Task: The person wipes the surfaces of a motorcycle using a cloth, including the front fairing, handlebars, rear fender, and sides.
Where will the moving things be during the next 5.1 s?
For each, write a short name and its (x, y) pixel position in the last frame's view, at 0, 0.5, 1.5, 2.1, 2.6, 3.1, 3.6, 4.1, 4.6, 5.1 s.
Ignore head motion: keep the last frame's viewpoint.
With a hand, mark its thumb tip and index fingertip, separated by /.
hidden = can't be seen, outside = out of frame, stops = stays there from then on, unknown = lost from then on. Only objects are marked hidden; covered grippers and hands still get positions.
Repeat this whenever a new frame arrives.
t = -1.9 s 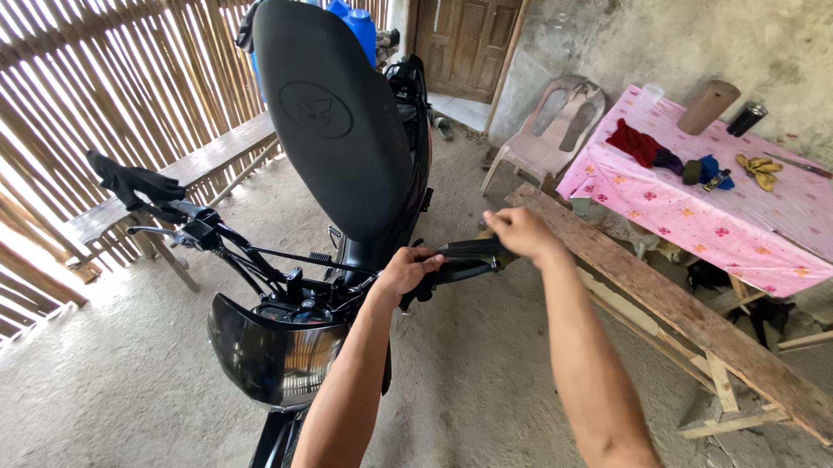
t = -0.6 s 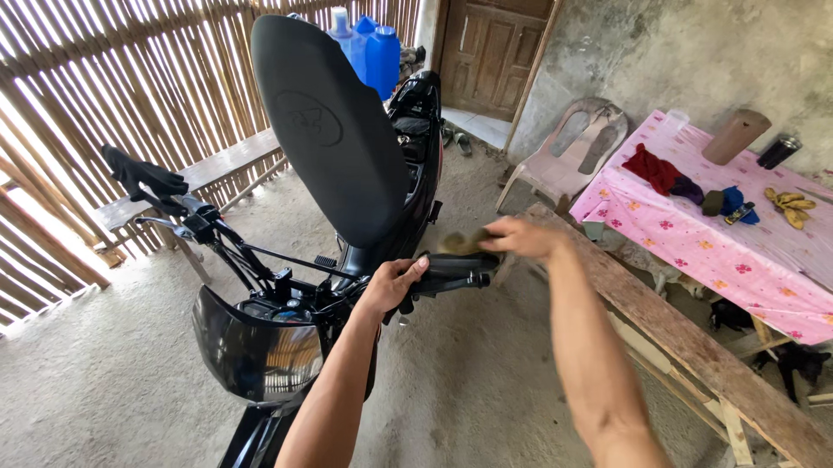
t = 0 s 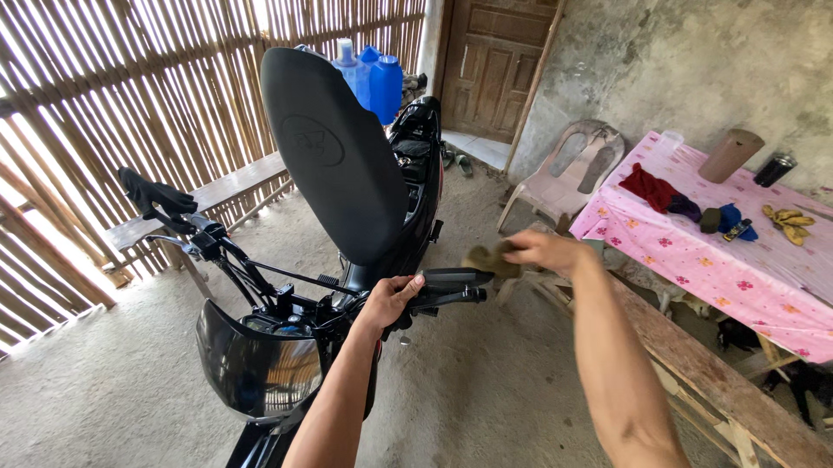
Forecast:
olive-green wiping cloth: (492, 259) (443, 262) (470, 262) (493, 255) (460, 280) (510, 298) (474, 306) (471, 309) (532, 306) (504, 305)
black glove: (401, 319) (400, 320) (387, 315) (391, 278) (429, 244) (426, 265) (412, 270) (418, 281) (449, 282) (449, 282)
left hand: (423, 276)/(418, 281) (423, 282)/(427, 283) (397, 275)/(397, 282) (373, 255)/(384, 245) (412, 241)/(416, 230) (405, 266)/(416, 263) (417, 280)/(417, 257) (422, 280)/(420, 273) (503, 312)/(508, 301) (474, 368)/(465, 346)
right hand: (505, 260)/(496, 259) (476, 285)/(452, 274) (491, 262)/(485, 256) (503, 244)/(499, 246) (438, 235)/(446, 224) (492, 265)/(496, 262) (453, 270)/(443, 270) (450, 273)/(440, 275) (522, 267)/(519, 278) (507, 322)/(503, 303)

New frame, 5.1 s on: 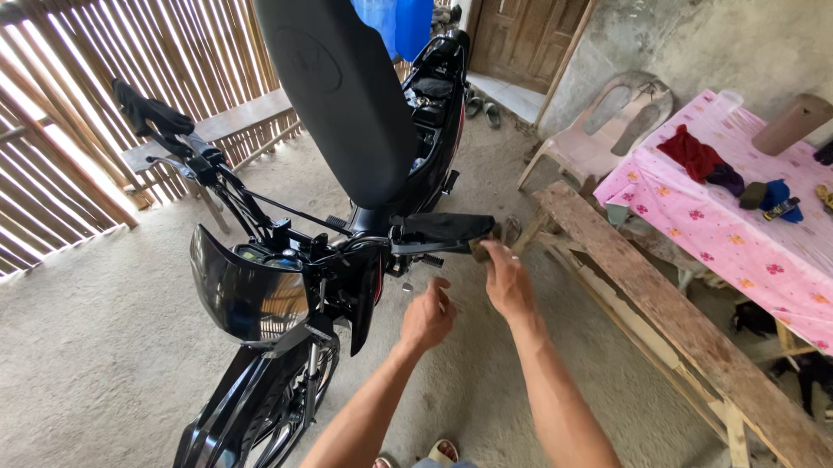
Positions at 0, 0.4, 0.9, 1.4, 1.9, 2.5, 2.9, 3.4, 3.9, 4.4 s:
olive-green wiping cloth: (487, 247) (489, 232) (495, 221) (487, 248) (430, 250) (406, 263) (391, 272) (369, 271) (331, 264) (331, 270)
left hand: (452, 306)/(445, 285) (449, 261)/(453, 259) (458, 238)/(462, 240) (444, 260)/(452, 259) (364, 288)/(383, 296) (355, 307)/(374, 313) (351, 309)/(363, 309) (352, 332)/(364, 336) (354, 343)/(363, 344) (369, 340)/(378, 341)
right hand: (488, 264)/(487, 245) (495, 258)/(500, 241) (485, 251)/(482, 236) (510, 257)/(509, 254) (428, 259)/(432, 239) (404, 282)/(410, 262) (408, 271)/(402, 266) (374, 277)/(374, 267) (341, 275)/(339, 264) (340, 288)/(325, 265)

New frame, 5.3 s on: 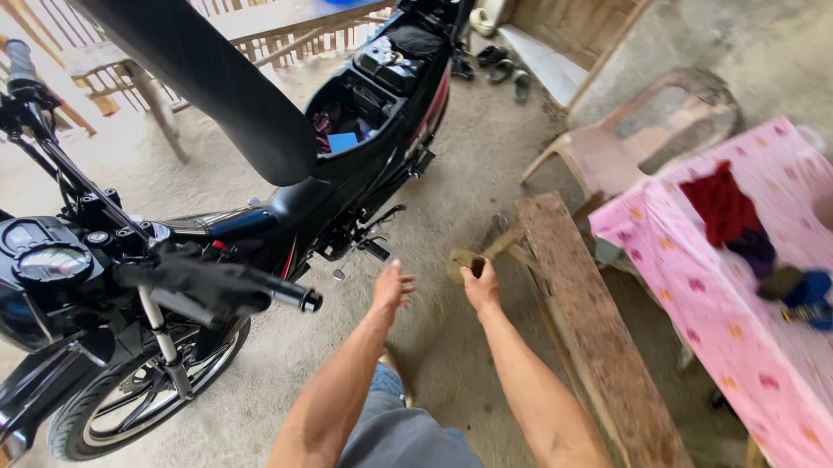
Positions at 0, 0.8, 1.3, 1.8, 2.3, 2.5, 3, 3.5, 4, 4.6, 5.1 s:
olive-green wiping cloth: (465, 265) (449, 130) (424, 128) (430, 162) (441, 136) (442, 146) (451, 138) (425, 176) hidden hidden hidden
left hand: (395, 263)/(397, 265) (379, 202)/(387, 208) (397, 152)/(392, 154) (426, 176)/(428, 180) (447, 173)/(448, 176) (447, 177)/(447, 180) (449, 171)/(449, 170) (428, 200)/(428, 194) (422, 195)/(421, 191) (421, 190)/(421, 187) (424, 187)/(426, 184)
right hand: (462, 269)/(473, 260) (454, 129)/(457, 127) (418, 132)/(424, 126) (436, 150)/(433, 151) (439, 138)/(443, 128) (440, 147)/(438, 142) (459, 142)/(453, 136) (432, 175)/(419, 171) (404, 183)/(401, 184) (405, 174)/(402, 174) (402, 168)/(401, 168)

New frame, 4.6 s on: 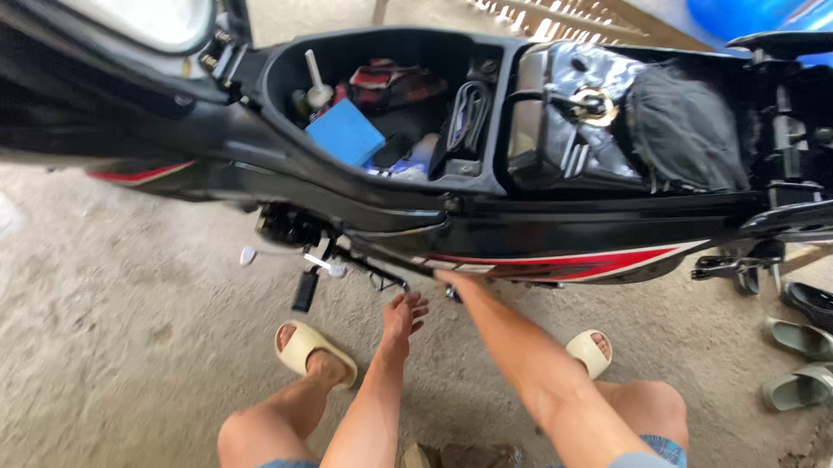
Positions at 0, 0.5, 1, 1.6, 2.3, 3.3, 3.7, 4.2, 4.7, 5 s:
left hand: (412, 298)/(420, 294) (427, 300)/(436, 299) (429, 310)/(438, 307) (437, 301)/(447, 297) (450, 267)/(460, 265) (391, 260)/(399, 257) (370, 265)/(381, 258) (403, 271)/(414, 265) (412, 267)/(416, 266) (440, 266)/(445, 261)
right hand: (429, 257)/(430, 254) (438, 249)/(441, 246) (439, 242)/(445, 238) (459, 259)/(462, 252) (495, 258)/(495, 251) (390, 269)/(394, 248) (389, 272)/(390, 258) (397, 273)/(399, 261) (474, 295)/(480, 296) (508, 302)/(501, 295)

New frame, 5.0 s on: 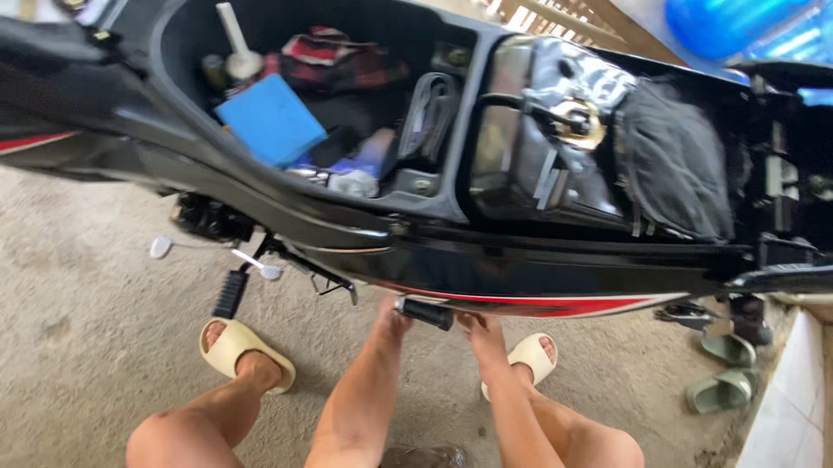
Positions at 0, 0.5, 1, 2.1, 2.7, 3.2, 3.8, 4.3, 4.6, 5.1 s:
olive-green wiping cloth: hidden hidden (479, 330) (471, 301) (515, 315) (497, 300) (494, 333) (521, 297) (502, 292) (473, 297)
left hand: (398, 276)/(404, 271) (424, 259)/(431, 258) (458, 287)/(465, 287) (428, 321)/(435, 323) (427, 329)/(435, 330) (430, 330)/(438, 331) (443, 329)/(444, 335) (449, 304)/(444, 296) (458, 302)/(442, 286) (455, 319)/(439, 299)
right hand: (469, 319)/(462, 310) (472, 313)/(462, 310) (474, 327)/(466, 328) (479, 288)/(471, 276) (507, 319)/(516, 313) (497, 321)/(502, 306) (510, 324)/(505, 317) (526, 301)/(529, 297) (513, 306)/(518, 289) (473, 307)/(467, 294)

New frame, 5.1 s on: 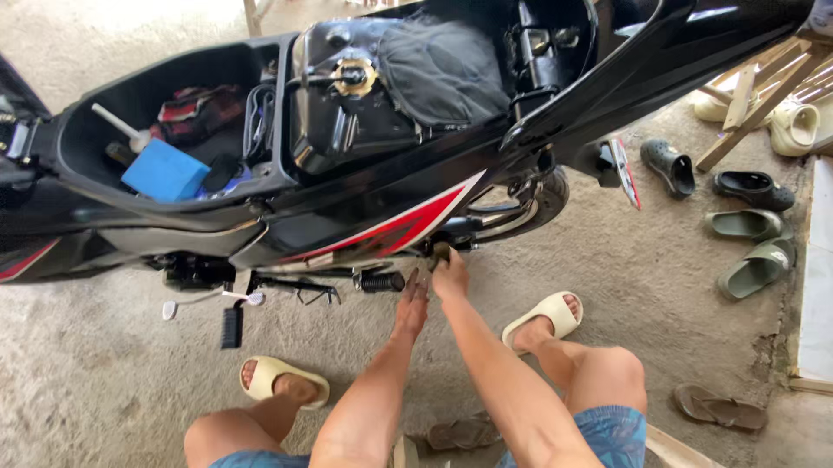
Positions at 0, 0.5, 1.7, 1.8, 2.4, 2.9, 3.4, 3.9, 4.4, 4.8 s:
olive-green wiping cloth: (440, 255) (415, 241) hidden hidden (470, 232) (489, 234) (567, 239) (579, 222) (580, 204) (577, 230)
left hand: (424, 277)/(414, 265) (422, 290)/(431, 296) (422, 311)/(439, 318) (418, 310)/(434, 319) (411, 314)/(428, 321) (405, 319)/(424, 324) (432, 293)/(450, 302) (455, 284)/(473, 296) stops
right hand: (440, 264)/(435, 253) (411, 234)/(412, 225) (407, 211)/(400, 199) (409, 214)/(400, 202) (482, 250)/(479, 231) (481, 257)/(489, 235) (560, 245)/(565, 237) (573, 227)/(585, 217) (565, 207)/(589, 193) (596, 237)/(596, 220)

